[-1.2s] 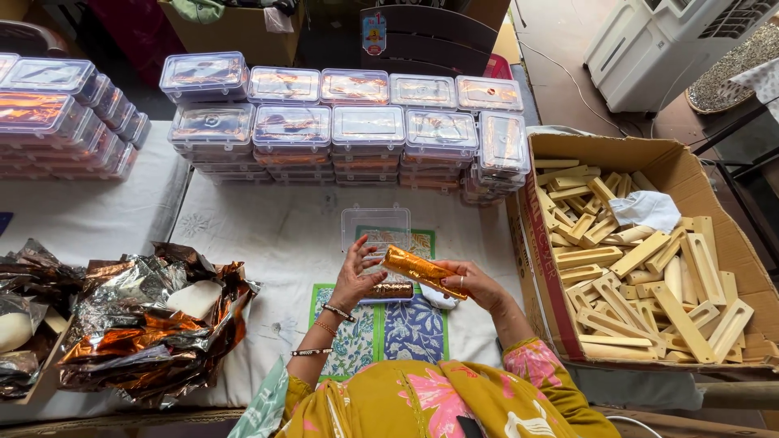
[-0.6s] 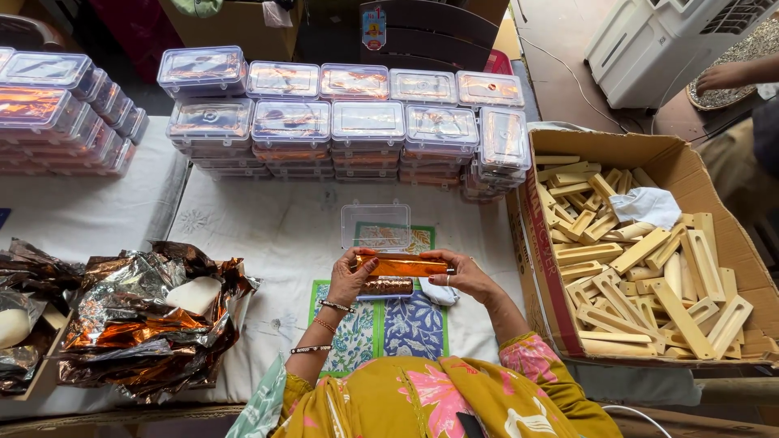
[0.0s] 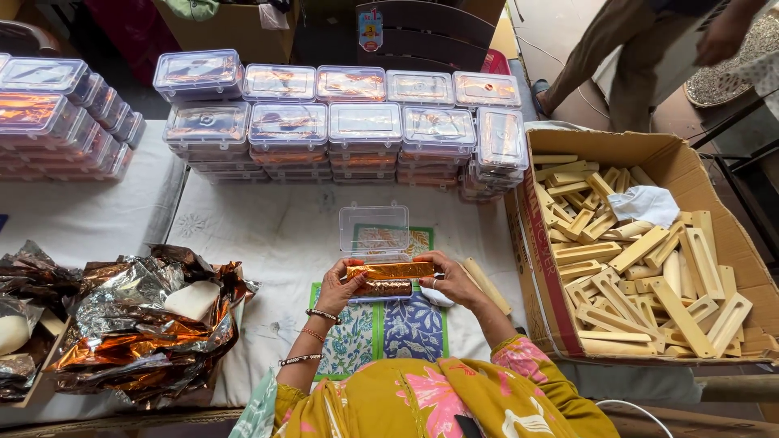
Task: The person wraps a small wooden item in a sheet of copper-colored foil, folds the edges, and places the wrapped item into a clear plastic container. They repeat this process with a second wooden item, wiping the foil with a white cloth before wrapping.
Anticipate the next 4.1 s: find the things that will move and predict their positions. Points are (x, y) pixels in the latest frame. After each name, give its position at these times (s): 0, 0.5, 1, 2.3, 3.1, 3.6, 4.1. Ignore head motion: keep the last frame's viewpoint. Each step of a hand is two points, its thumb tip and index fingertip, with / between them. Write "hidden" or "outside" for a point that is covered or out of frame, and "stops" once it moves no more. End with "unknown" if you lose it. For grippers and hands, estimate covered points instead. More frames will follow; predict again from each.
clear plastic hinged container: (376, 253) (376, 253) (379, 260) (380, 271) (380, 276) stops
left hand: (366, 275)/(364, 264) (347, 293)/(332, 273) (353, 300)/(346, 280) (334, 280)/(343, 278) (352, 296)/(339, 278) stops
right hand: (420, 284)/(414, 262) (419, 267)/(417, 254) (402, 269)/(405, 261) (435, 219)/(407, 227) (398, 279)/(404, 249) (406, 268)/(411, 253) (411, 277)/(410, 265)

